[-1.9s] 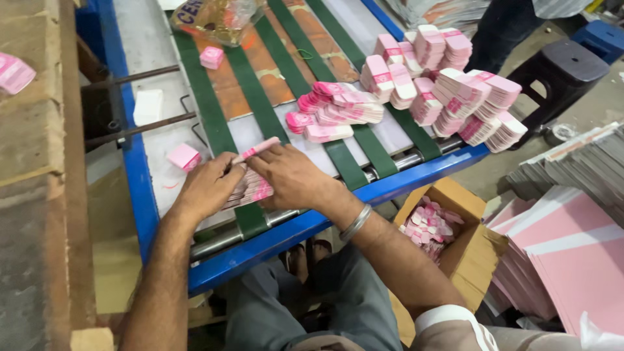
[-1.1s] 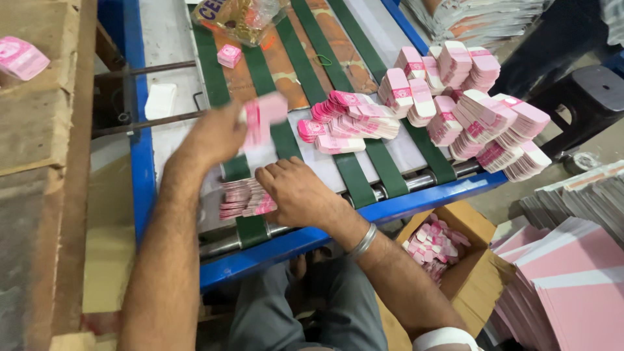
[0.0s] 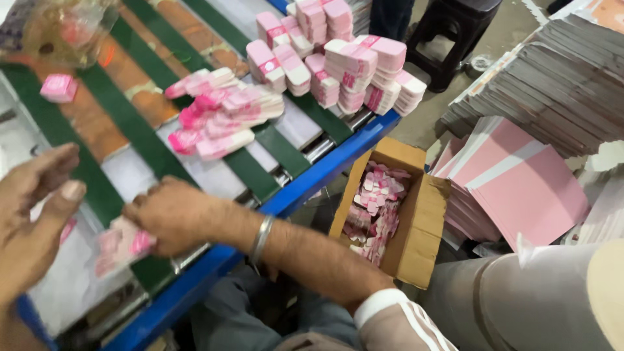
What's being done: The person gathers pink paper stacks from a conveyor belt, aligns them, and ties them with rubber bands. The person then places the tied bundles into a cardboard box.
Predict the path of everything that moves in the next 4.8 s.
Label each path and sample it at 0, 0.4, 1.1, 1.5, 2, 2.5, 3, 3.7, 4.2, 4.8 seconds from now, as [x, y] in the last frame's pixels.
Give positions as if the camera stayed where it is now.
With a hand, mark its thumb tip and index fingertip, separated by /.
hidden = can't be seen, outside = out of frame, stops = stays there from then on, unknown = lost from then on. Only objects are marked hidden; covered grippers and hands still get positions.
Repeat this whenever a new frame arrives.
thick stack of pink paper cartons: [124, 245] [101, 278] [142, 250] [158, 246] [153, 260] [133, 270] [134, 266] [126, 279] [136, 279] [149, 261]
left hand: [78, 190]/[63, 153] [117, 334]/[24, 287] [164, 277]/[117, 254] [176, 277]/[107, 245] [180, 289]/[100, 258] [164, 296]/[80, 275] [168, 290]/[70, 270] [173, 298]/[140, 272] [185, 298]/[155, 277] [178, 281]/[113, 273]
right hand: [151, 249]/[135, 218] [144, 276]/[124, 239] [164, 278]/[126, 212] [179, 265]/[169, 197] [173, 284]/[168, 210] [163, 292]/[153, 221] [168, 280]/[156, 225] [141, 299]/[135, 227] [157, 298]/[150, 228] [170, 287]/[151, 223]

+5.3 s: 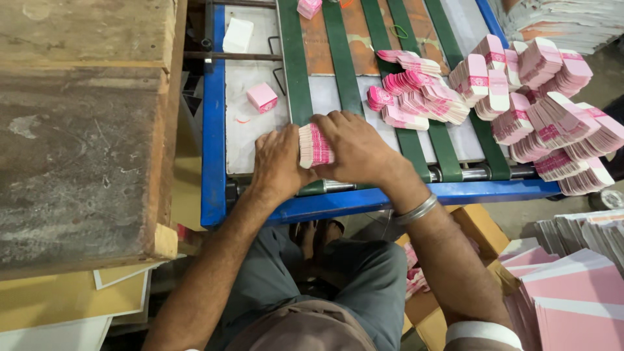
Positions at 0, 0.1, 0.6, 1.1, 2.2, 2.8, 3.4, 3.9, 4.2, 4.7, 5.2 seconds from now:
thick stack of pink paper cartons: [317, 145] [317, 145] [319, 146] [327, 142] [330, 156] [308, 166] [281, 205] [267, 234] [267, 234] [265, 235] [352, 248]
green rubber band: [398, 31] [398, 31] [398, 31] [398, 31] [398, 31] [398, 31] [398, 31] [398, 31] [397, 52] [394, 96] [371, 215]
left hand: [319, 172]/[301, 135] [319, 170]/[302, 132] [317, 176]/[300, 145] [323, 175]/[310, 132] [327, 198]/[320, 123] [314, 184]/[295, 137] [275, 205]/[270, 178] [254, 217]/[236, 198] [256, 212]/[234, 194] [271, 198]/[265, 179] [317, 225]/[348, 196]
right hand: [318, 173]/[317, 119] [318, 173]/[317, 119] [317, 171]/[318, 126] [324, 169]/[327, 123] [327, 178]/[331, 137] [306, 197]/[328, 158] [305, 240]/[317, 185] [404, 50]/[401, 47] [393, 52]/[400, 49] [402, 92]/[402, 93] [371, 218]/[372, 218]

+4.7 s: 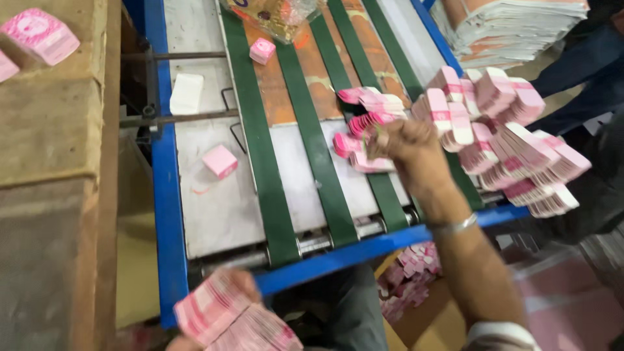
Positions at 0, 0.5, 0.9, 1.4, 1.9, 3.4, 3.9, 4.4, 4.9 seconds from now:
thick stack of pink paper cartons: [234, 317] [335, 336] [316, 340] [297, 308] [286, 291] outside outside [310, 340] [326, 316]
green rubber band: [371, 143] [358, 330] outside outside outside outside outside outside outside
left hand: [237, 275]/[233, 239] [289, 325]/[327, 262] [284, 330]/[308, 284] [263, 298]/[283, 255] [230, 271]/[256, 264] [285, 347]/[344, 348] outside [308, 338]/[317, 300] [334, 299]/[315, 276]
right hand: [380, 138]/[379, 138] [354, 300]/[355, 301] outside/[402, 325] outside [373, 335]/[380, 334] outside outside/[433, 318] outside outside

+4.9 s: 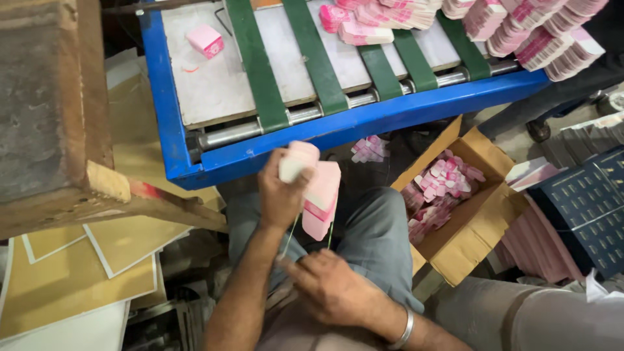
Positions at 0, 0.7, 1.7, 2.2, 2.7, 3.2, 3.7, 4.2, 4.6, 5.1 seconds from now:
thick stack of pink paper cartons: [313, 188] [278, 210] [330, 232] [339, 206] [310, 188] [306, 183] [298, 193] [296, 193] [315, 184] [320, 185]
green rubber band: [327, 237] [337, 205] [358, 205] [347, 230] [334, 230] [334, 230] [328, 232] [321, 234] hidden hidden
left hand: [317, 168]/[302, 157] [224, 173]/[287, 173] [305, 210]/[334, 206] [358, 203]/[332, 178] [292, 168]/[294, 161] [268, 161]/[284, 156] [248, 171]/[282, 156] [247, 171]/[281, 158] [265, 161]/[296, 162] [277, 167]/[300, 159]
right hand: [305, 298]/[285, 257] [397, 206]/[384, 211] [374, 191]/[373, 198] [341, 265]/[337, 244] [318, 273]/[321, 259] [332, 259]/[337, 235] [326, 229]/[322, 232] [335, 244]/[323, 231] [347, 224]/[334, 215] [357, 218]/[349, 207]

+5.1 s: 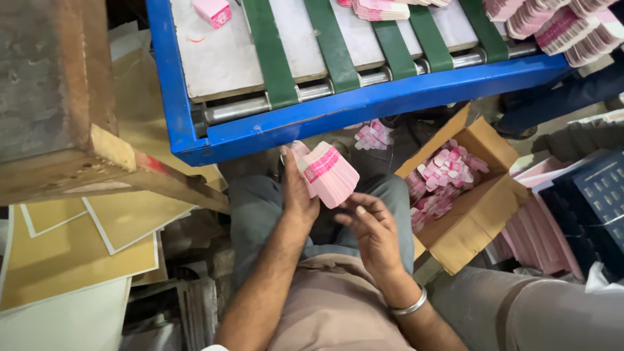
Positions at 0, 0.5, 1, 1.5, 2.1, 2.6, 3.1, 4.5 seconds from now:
thick stack of pink paper cartons: [325, 173] [326, 181] [326, 175] [229, 55] [271, 30] [272, 30] [266, 30] outside
left hand: [281, 152]/[305, 144] [301, 159]/[311, 153] [307, 178]/[315, 151] [253, 136]/[186, 68] [268, 93]/[233, 26] [276, 91]/[238, 37] [272, 96]/[246, 50] [278, 120]/[249, 75]
right hand: [361, 207]/[354, 196] [337, 197]/[346, 167] [339, 197]/[345, 156] [271, 91]/[251, 22] [304, 68]/[314, 10] [288, 38]/[295, 12] [245, 74]/[268, 6] outside

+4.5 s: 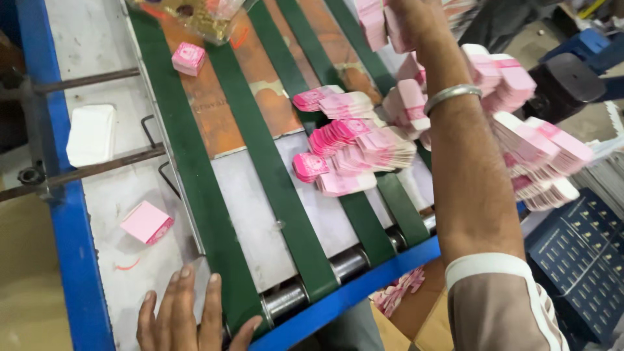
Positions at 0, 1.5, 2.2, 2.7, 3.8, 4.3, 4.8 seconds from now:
thick stack of pink paper cartons: [383, 21] [376, 61] stops
thin bunch of pink paper cartons: [332, 101] [314, 84] [363, 112] [356, 120] hidden hidden hidden
fanned pile of pink paper cartons: [363, 144] [363, 144] [363, 144] [345, 138] [331, 113] [325, 100] [315, 143]
right hand: [392, 28]/[397, 35] [325, 94]/[338, 90] [362, 114]/[373, 110] [375, 167]/[369, 117] [359, 121]/[366, 106] [349, 110]/[354, 91] [348, 157]/[338, 134]

